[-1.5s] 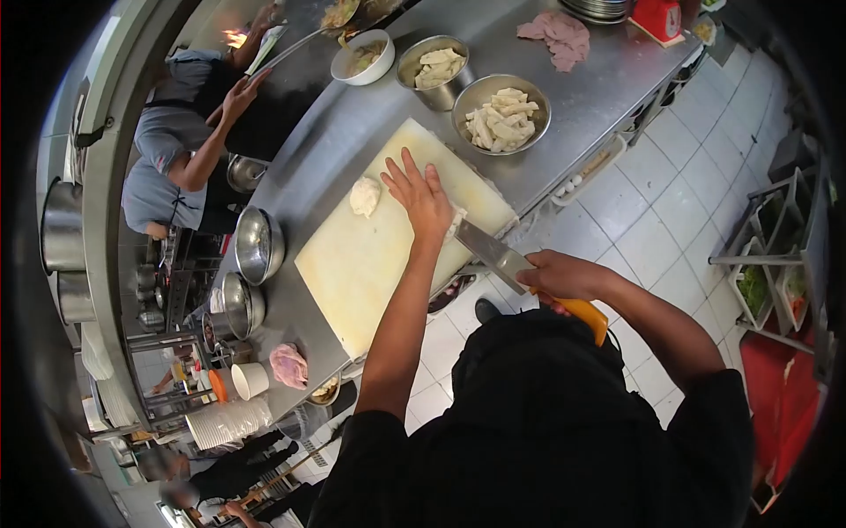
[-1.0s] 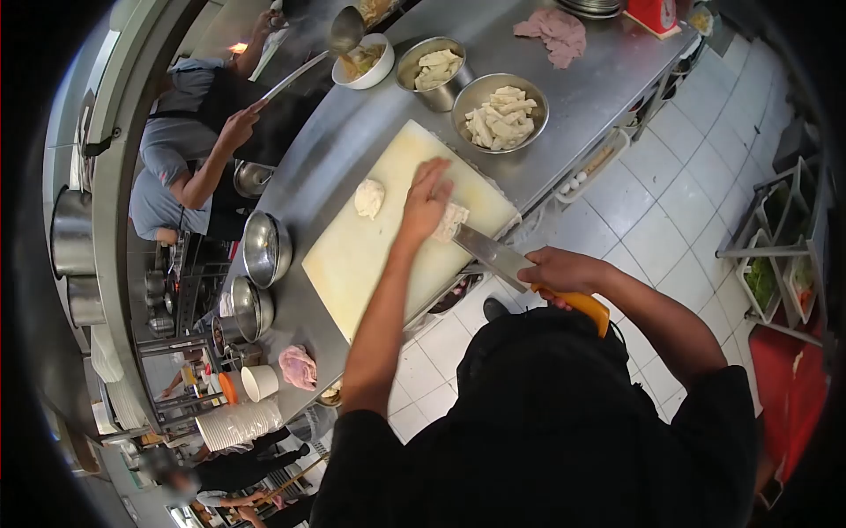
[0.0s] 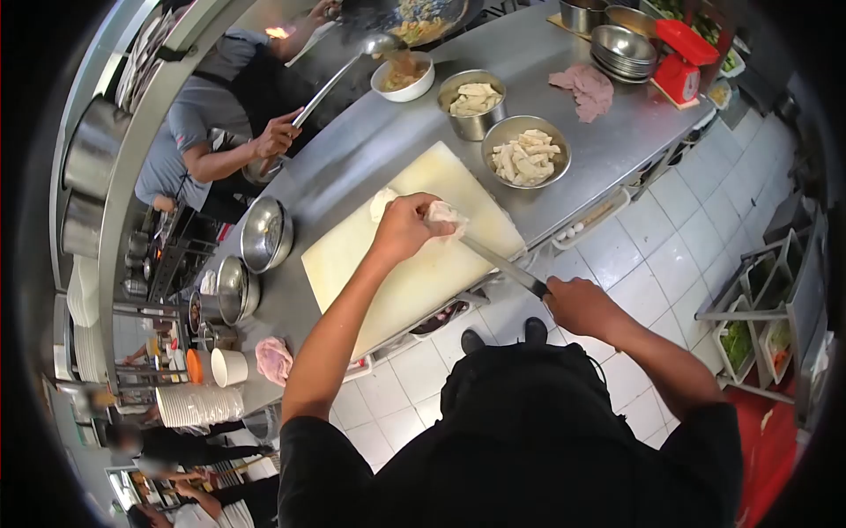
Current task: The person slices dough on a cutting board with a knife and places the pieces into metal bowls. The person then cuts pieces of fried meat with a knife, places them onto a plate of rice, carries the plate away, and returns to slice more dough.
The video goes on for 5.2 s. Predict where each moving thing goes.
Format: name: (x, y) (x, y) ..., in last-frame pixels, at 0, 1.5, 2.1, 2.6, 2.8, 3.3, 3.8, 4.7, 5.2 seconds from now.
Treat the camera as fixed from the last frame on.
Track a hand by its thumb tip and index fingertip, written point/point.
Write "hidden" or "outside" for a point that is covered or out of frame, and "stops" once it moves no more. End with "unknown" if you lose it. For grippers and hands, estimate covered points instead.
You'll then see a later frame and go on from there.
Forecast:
large knife with orange handle: (524, 277) (519, 276) (501, 254) (494, 261) (484, 249) (487, 263) (473, 260) (489, 257) (549, 259)
pale piece of dough or meat for slicing: (446, 218) (463, 249) (450, 234) (450, 234) (450, 234) (450, 234) (450, 234) (450, 234) (460, 217)
left hand: (451, 233)/(447, 209) (471, 268)/(465, 254) (459, 259)/(451, 245) (458, 258)/(451, 247) (456, 258)/(450, 247) (449, 253)/(446, 248) (441, 252)/(438, 246) (444, 263)/(438, 230) (450, 237)/(471, 214)
right hand: (556, 298)/(560, 294) (551, 311)/(557, 304) (526, 282)/(534, 277) (524, 291)/(527, 281) (511, 278)/(516, 269) (515, 293)/(520, 284) (501, 289)/(507, 279) (510, 284)/(517, 280) (565, 299)/(571, 306)

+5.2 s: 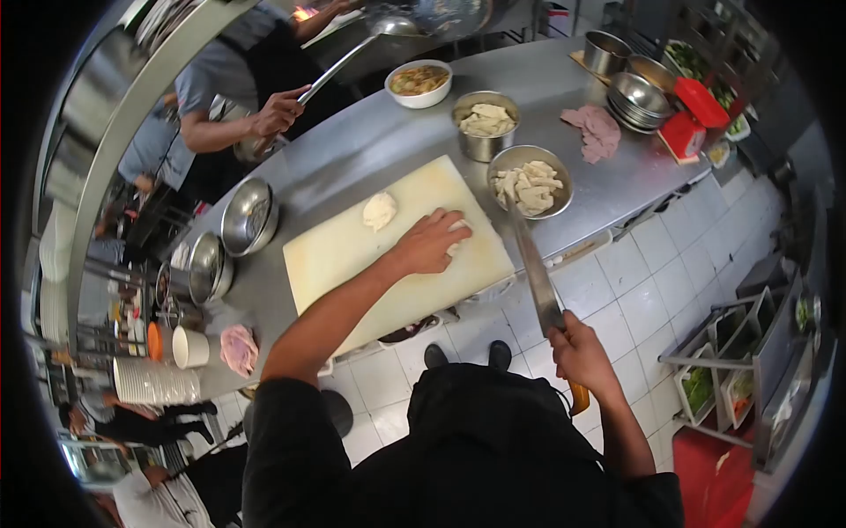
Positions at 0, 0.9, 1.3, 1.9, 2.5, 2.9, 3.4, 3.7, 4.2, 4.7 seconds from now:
large knife with orange handle: (542, 290) (519, 303) (491, 298) (487, 292) (499, 279) (464, 229) (432, 228) stops
pale piece of dough or meat for slicing: (456, 235) (421, 195) (422, 231) (424, 220) (487, 107) hidden hidden hidden hidden hidden
left hand: (443, 253)/(467, 234) (437, 196)/(435, 190) (439, 232)/(426, 225) (441, 221)/(432, 209) (487, 101)/(474, 90) (380, 161)/(379, 158) (290, 348)/(292, 343) (292, 381)/(294, 379) (296, 378)/(300, 377) (290, 292)/(296, 291)
right hand: (552, 330)/(556, 338) (529, 329)/(532, 333) (504, 320)/(507, 328) (499, 317)/(500, 325) (514, 315)/(519, 309) (479, 265)/(481, 245) (441, 162)/(439, 161) (467, 76)/(470, 73) (424, 93)/(425, 89) (450, 77)/(448, 79)

